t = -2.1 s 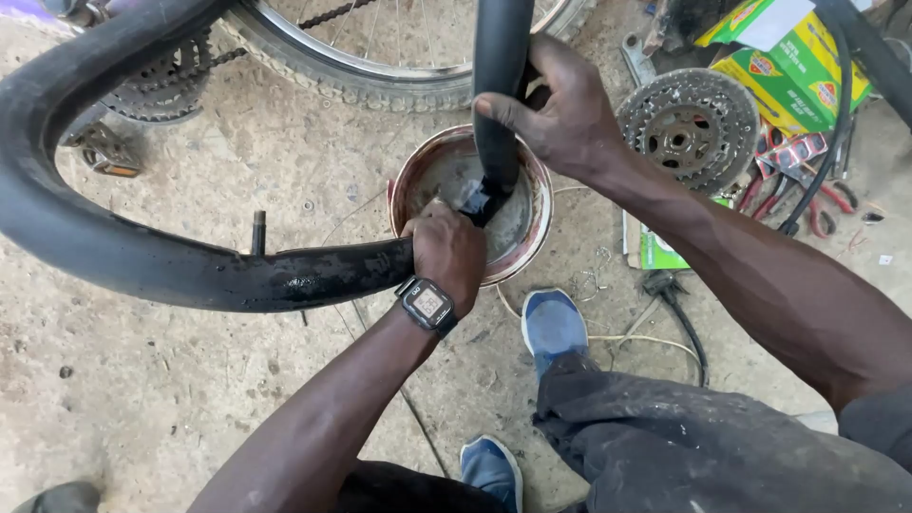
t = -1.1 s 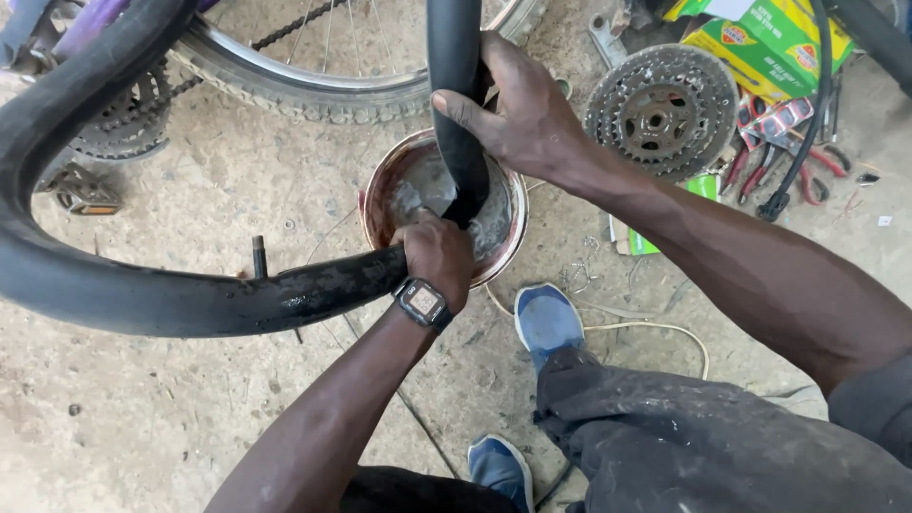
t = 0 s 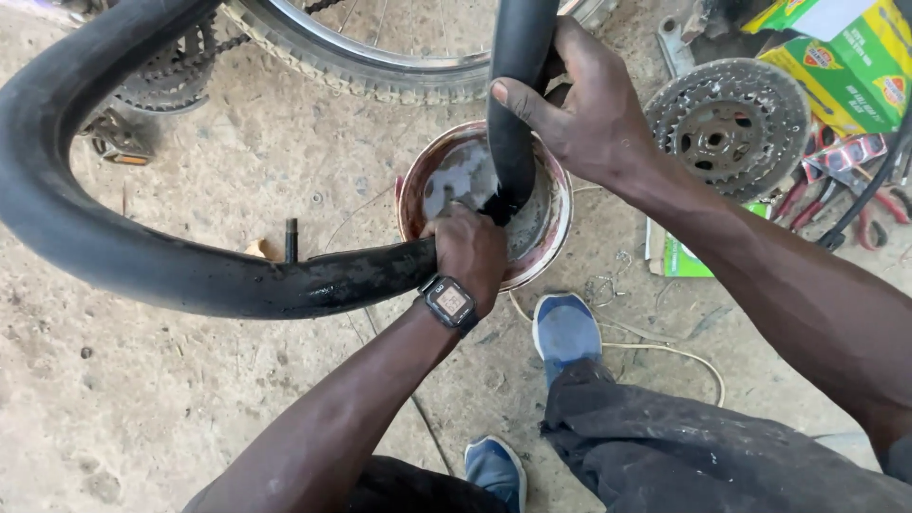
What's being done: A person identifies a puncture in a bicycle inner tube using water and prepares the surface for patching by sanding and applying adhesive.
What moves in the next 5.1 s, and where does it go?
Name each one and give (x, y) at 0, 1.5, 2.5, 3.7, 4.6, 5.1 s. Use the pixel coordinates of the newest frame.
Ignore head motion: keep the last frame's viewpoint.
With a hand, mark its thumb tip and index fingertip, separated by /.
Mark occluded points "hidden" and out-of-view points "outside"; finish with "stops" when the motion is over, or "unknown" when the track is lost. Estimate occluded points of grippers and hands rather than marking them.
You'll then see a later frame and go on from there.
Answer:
black bicycle inner tube: (291, 289) (261, 314) (311, 282) (316, 290) (384, 272) (397, 270)
left hand: (483, 239)/(468, 244) (458, 240)/(461, 248) (483, 219)/(477, 235) (423, 266)/(425, 243) (484, 257)/(476, 270) (488, 257)/(480, 276)
right hand: (498, 84)/(520, 46) (506, 173)/(503, 103) (487, 144)/(501, 71) (483, 155)/(502, 76) (475, 124)/(501, 48) (467, 119)/(492, 38)

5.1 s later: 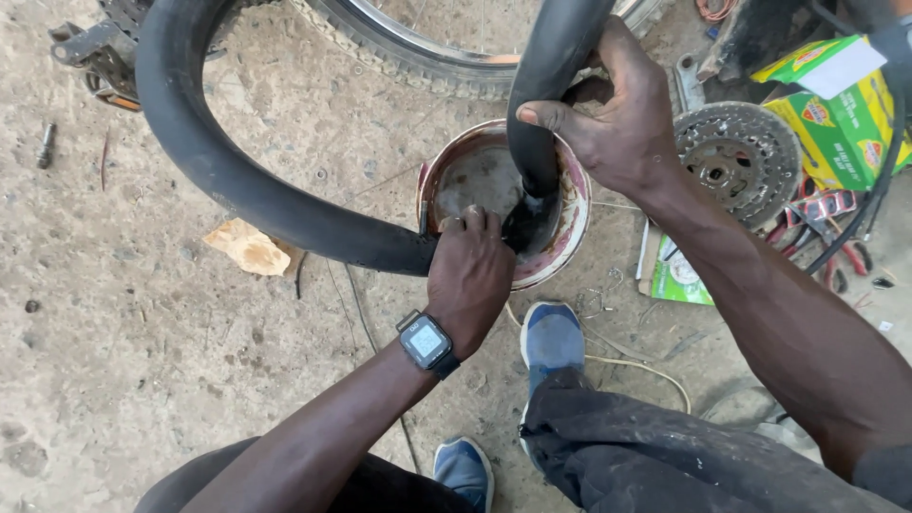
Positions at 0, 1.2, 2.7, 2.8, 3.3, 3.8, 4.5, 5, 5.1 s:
black bicycle inner tube: (413, 254) (313, 247) (330, 255) (342, 258) (366, 257) (375, 255) (382, 251) stops
left hand: (499, 254)/(486, 272) (438, 240)/(425, 250) (445, 271)/(436, 258) (461, 264)/(448, 250) (476, 261)/(465, 255) (484, 255)/(471, 248) stops
right hand: (518, 110)/(556, 36) (544, 169)/(570, 128) (528, 177)/(533, 139) (527, 177)/(533, 141) (522, 179)/(535, 144) (521, 182)/(525, 126) (516, 171)/(527, 129) (519, 160)/(534, 119) (518, 158)/(532, 116)

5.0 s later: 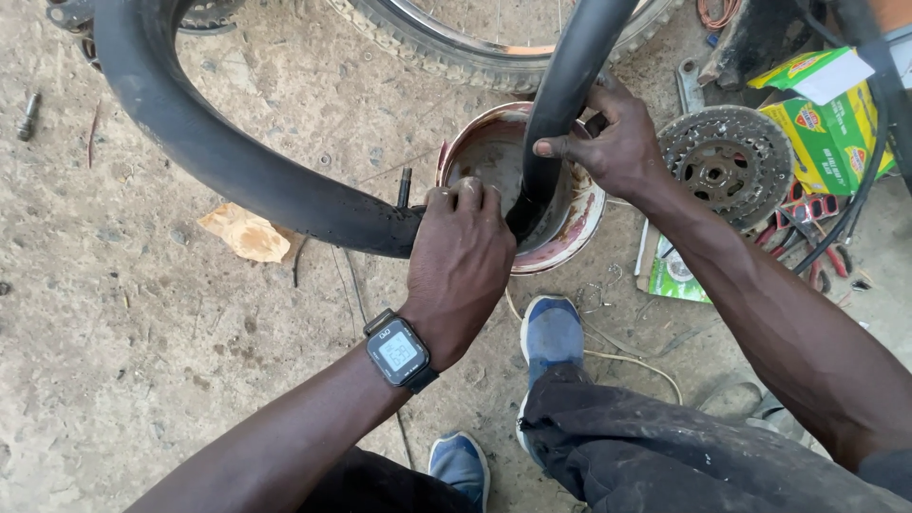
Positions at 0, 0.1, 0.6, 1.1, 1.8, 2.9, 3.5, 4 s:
black bicycle inner tube: (395, 232) (395, 232) (397, 231) (396, 231) (314, 236) (315, 239) (356, 241) (367, 239)
left hand: (503, 231)/(485, 229) (502, 238)/(486, 232) (503, 233)/(487, 232) (502, 233)/(487, 234) (440, 233)/(450, 216) (476, 237)/(460, 233) (493, 250)/(471, 239) (499, 235)/(481, 233)
right hand: (534, 144)/(548, 107) (533, 143)/(546, 103) (527, 149)/(537, 116) (527, 150)/(538, 118) (562, 88)/(580, 51) (532, 173)/(545, 146) (521, 172)/(537, 136) (522, 171)/(534, 134)

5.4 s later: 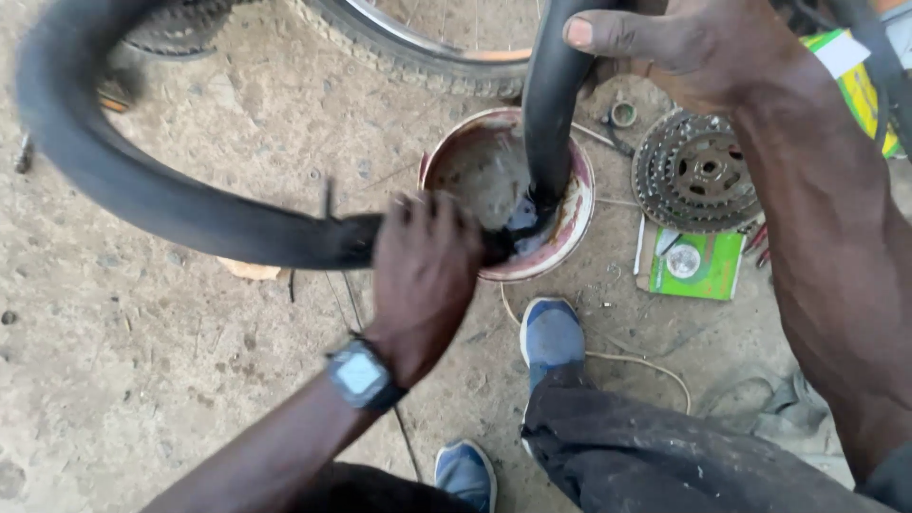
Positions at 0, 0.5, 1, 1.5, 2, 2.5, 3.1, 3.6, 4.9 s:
black bicycle inner tube: (328, 244) (193, 229) (221, 239) (216, 241) (213, 235) (201, 240) (175, 263) (179, 278) (79, 348)
left hand: (462, 242)/(457, 224) (389, 202)/(400, 201) (410, 231)/(412, 216) (423, 231)/(416, 217) (426, 226)/(420, 210) (473, 254)/(457, 202) (518, 235)/(493, 210) (563, 180)/(538, 152) (460, 244)/(460, 184)
right hand: (579, 39)/(569, 8) (531, 114)/(534, 77) (511, 131)/(513, 109) (509, 130)/(511, 108) (505, 133)/(509, 106) (499, 120)/(511, 91) (538, 49)/outside outside (494, 240)/(527, 232)

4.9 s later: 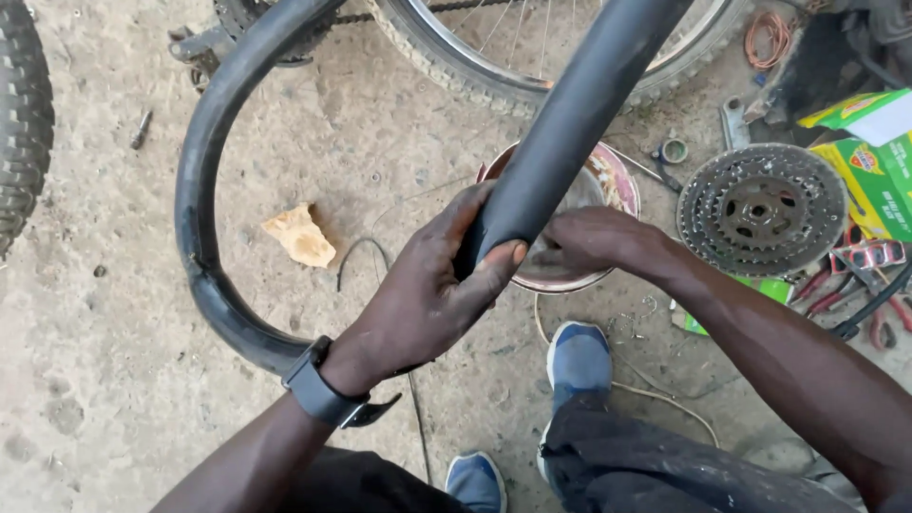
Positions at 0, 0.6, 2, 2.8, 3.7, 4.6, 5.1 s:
black bicycle inner tube: (207, 282) (202, 291) (189, 298) (191, 291) (190, 289) (193, 287) (194, 282)
left hand: (517, 246)/(521, 197) (524, 253)/(528, 209) (519, 263)/(520, 211) (521, 260)/(520, 211) (523, 265)/(525, 209) (524, 260)/(528, 222) (527, 260)/(532, 212)
right hand: (535, 264)/(568, 261) (594, 299)/(590, 289) (568, 327)/(569, 294) (579, 337)/(585, 298) (572, 340)/(575, 304) (581, 341)/(573, 293) (586, 323)/(578, 277)

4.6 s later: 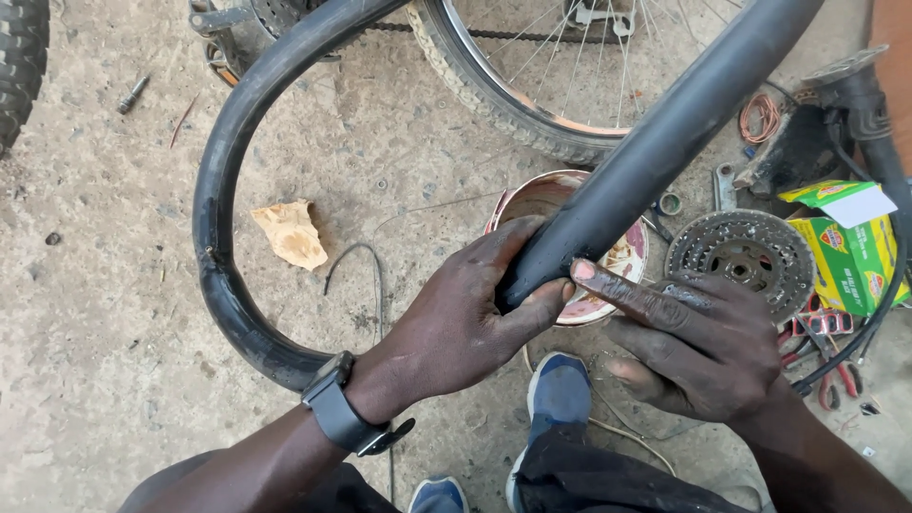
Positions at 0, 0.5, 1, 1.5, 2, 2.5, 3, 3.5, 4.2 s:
black bicycle inner tube: (217, 271) (218, 265) (217, 267) (216, 267) (215, 290) (195, 305) (199, 304) (242, 294) (329, 275)
left hand: (566, 287)/(565, 250) (568, 287)/(569, 241) (568, 286)/(571, 238) (567, 287)/(565, 247) (598, 291)/(600, 248) (611, 318)/(613, 283) (587, 327)/(571, 332) (617, 337)/(601, 302) (634, 318)/(637, 270)
right hand: (613, 374)/(600, 325) (622, 356)/(607, 310) (624, 354)/(605, 308) (623, 359)/(600, 307) outside/(849, 233) (809, 325)/(571, 149) (548, 297)/(454, 133) (880, 274)/(896, 159) (653, 398)/(583, 367)

